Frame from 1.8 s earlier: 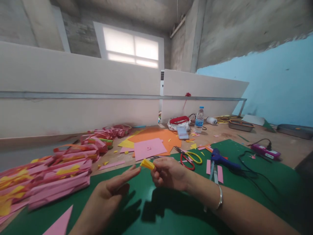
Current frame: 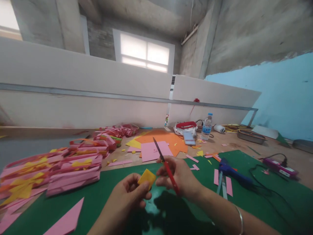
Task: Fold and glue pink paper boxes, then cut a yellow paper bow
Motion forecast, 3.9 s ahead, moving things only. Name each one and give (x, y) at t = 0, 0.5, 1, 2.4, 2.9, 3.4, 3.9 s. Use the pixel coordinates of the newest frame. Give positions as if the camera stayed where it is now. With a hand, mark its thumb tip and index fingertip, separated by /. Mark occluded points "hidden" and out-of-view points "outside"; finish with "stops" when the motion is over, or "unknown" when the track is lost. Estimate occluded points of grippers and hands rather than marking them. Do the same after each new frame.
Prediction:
small folded yellow paper: (147, 178) (148, 183) (148, 186) hidden (138, 177) stops
scissors with red and yellow handles: (166, 166) (163, 174) (162, 178) (162, 188) (161, 193) stops
left hand: (154, 180)/(144, 186) (158, 187)/(154, 189) (159, 188)/(155, 197) unknown
right hand: (153, 186)/(157, 164) (151, 191)/(154, 172) (150, 193)/(151, 177) (147, 202)/(152, 186) (147, 211)/(151, 191) (149, 207)/(153, 196) (149, 202)/(154, 199)

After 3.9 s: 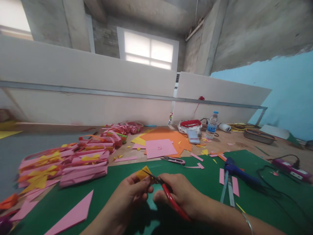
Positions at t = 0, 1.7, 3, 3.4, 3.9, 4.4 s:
small folded yellow paper: (143, 173) (144, 175) (148, 184) (148, 186) (151, 190) (150, 185)
scissors with red and yellow handles: (166, 189) (171, 185) (174, 189) (174, 189) (177, 176) (189, 165)
left hand: (154, 179)/(154, 175) (156, 179)/(151, 180) (158, 192)/(153, 193) (158, 191)/(152, 195) (160, 197)/(153, 201) (160, 191)/(154, 195)
right hand: (155, 197)/(160, 194) (157, 197)/(167, 186) (162, 205)/(170, 189) (162, 204)/(172, 190) (164, 179)/(173, 176) (186, 160)/(184, 160)

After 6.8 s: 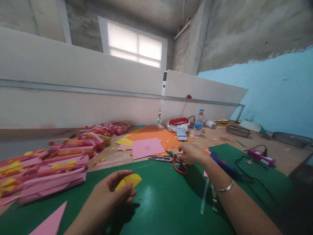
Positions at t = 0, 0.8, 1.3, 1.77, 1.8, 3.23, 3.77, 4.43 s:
small folded yellow paper: hidden hidden (121, 174) (123, 175) (123, 175) hidden (126, 180) (131, 183)
scissors with red and yellow handles: (178, 161) (176, 147) (156, 180) (153, 183) (153, 183) (149, 188) (147, 189) (147, 190)
right hand: (178, 156)/(178, 152) (176, 155)/(173, 147) (150, 196)/(147, 190) (147, 200)/(146, 199) (147, 200)/(146, 199) (142, 203)/(148, 199) (139, 205)/(143, 199) (146, 204)/(145, 200)

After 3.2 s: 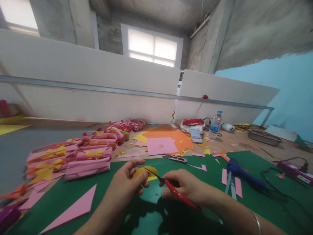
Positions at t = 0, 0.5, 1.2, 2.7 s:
small folded yellow paper: hidden (147, 174) (150, 177) (143, 166)
scissors with red and yellow handles: (169, 185) (167, 186) (167, 187) (177, 177)
right hand: (160, 198)/(165, 196) (157, 200)/(161, 194) (163, 200)/(163, 196) (171, 191)/(165, 181)

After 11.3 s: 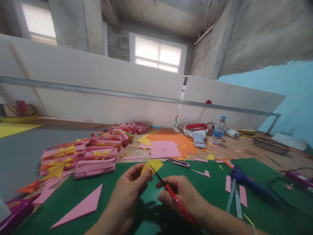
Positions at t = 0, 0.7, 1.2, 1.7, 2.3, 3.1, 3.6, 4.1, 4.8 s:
small folded yellow paper: (152, 167) (152, 167) (153, 167) (156, 171) (158, 173) (159, 174) (154, 166) (155, 168) (154, 169)
left hand: (154, 171)/(151, 168) (154, 169)/(150, 166) (154, 169)/(151, 167) (159, 175)/(155, 168) (162, 176)/(158, 170) (160, 174)/(155, 180) (154, 169)/(152, 173) (157, 171)/(154, 175) (154, 170)/(152, 177)
right hand: (157, 200)/(156, 194) (157, 198)/(156, 196) (155, 199)/(161, 202) (159, 199)/(157, 193) (164, 197)/(162, 202) (165, 194)/(161, 199) (164, 200)/(159, 192) (163, 198)/(159, 194) (163, 194)/(164, 194)

